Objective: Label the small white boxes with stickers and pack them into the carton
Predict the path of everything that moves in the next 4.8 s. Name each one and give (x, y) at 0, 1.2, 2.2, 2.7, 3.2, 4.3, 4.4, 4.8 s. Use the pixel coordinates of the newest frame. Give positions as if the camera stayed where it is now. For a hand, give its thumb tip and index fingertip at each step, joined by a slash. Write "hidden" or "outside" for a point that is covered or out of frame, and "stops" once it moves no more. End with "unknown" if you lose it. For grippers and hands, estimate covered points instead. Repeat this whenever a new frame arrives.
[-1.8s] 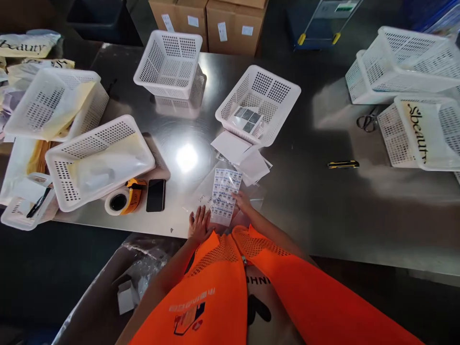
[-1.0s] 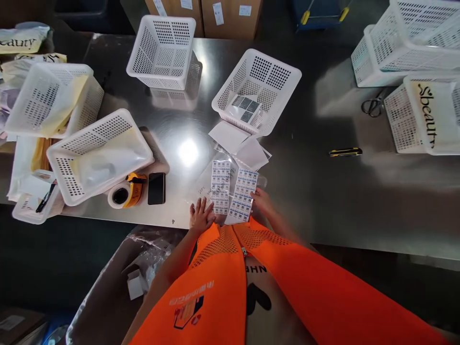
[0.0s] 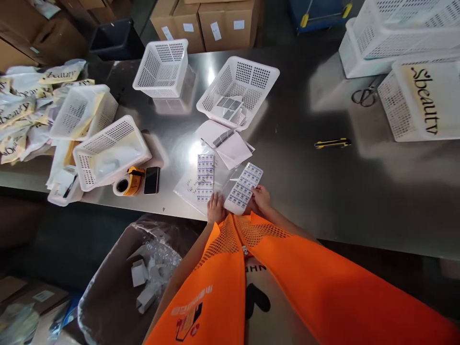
blue-printed sticker sheet: (244, 188) (259, 185) stops
left hand: (223, 208)/(221, 195) (244, 215)/(252, 207) (240, 214)/(247, 206) stops
right hand: (252, 187)/(253, 188) (265, 208)/(261, 204) (247, 208)/(250, 203) (259, 209)/(254, 198) (264, 209)/(258, 201) (259, 205)/(259, 195) (260, 204)/(259, 194) (262, 197)/(262, 185)

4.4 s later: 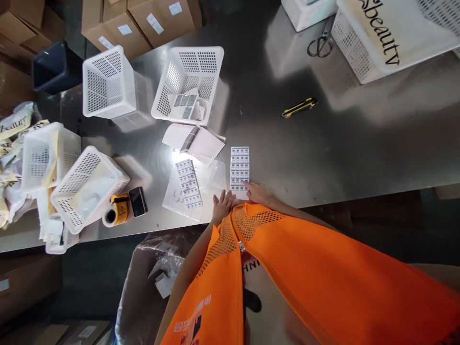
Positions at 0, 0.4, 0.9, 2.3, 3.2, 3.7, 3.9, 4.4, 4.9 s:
right hand: (246, 190)/(243, 181) (246, 183)/(244, 172) stops

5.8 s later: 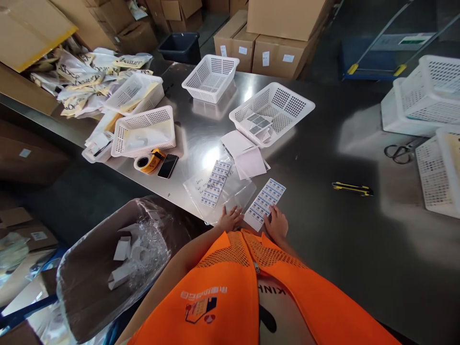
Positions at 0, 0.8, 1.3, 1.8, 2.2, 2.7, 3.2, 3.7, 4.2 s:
left hand: (239, 227)/(244, 215) (239, 226)/(244, 215) (239, 227)/(244, 215) (240, 227)/(244, 215) (241, 228)/(245, 216) (239, 225)/(244, 216) (239, 226)/(244, 214) (235, 222)/(238, 206) (217, 215)/(213, 202)
right hand: (266, 214)/(269, 206) (266, 214)/(269, 206) (266, 214)/(269, 206) (266, 214)/(269, 206) (267, 215)/(269, 206) (267, 216)/(269, 207) (265, 214)/(269, 206) (256, 209)/(274, 202) (262, 212)/(271, 199)

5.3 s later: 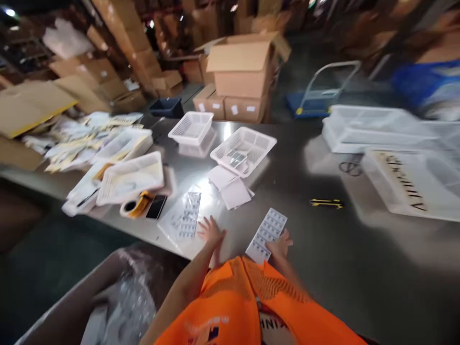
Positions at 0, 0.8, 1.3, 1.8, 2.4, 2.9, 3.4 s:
blue-printed sticker sheet: (266, 236) (246, 218) (220, 238) (207, 226) (197, 206) (185, 199) (185, 199)
clear plastic bag with stickers: (193, 218) (192, 218) (181, 216) (186, 211) (192, 212) (187, 200) (187, 201)
left hand: (223, 233)/(210, 220) (199, 231)/(199, 220) (186, 217)/(188, 213) (194, 211)/(195, 208) (194, 216)/(199, 210) (200, 190)/(201, 183) (217, 193)/(221, 182)
right hand: (266, 245)/(283, 233) (240, 214)/(253, 197) (212, 229)/(210, 218) (198, 221)/(201, 213) (188, 200)/(190, 197) (235, 189)/(238, 178) (237, 186)/(249, 181)

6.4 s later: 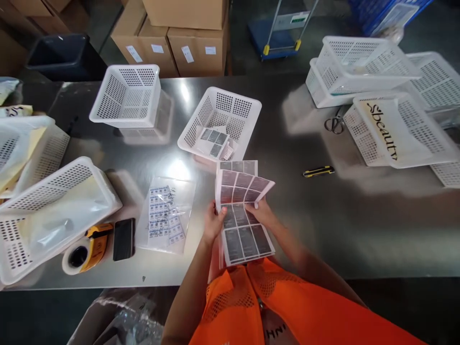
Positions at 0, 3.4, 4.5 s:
stack of white-backed grey label sheets: (242, 211) (221, 213) (221, 213)
small grey label sheet: (213, 142) (202, 129) (218, 234)
left hand: (225, 205)/(222, 201) (241, 235)/(246, 230) (202, 240)/(206, 233)
right hand: (243, 205)/(248, 194) (200, 120)/(199, 121) (224, 233)/(220, 226)

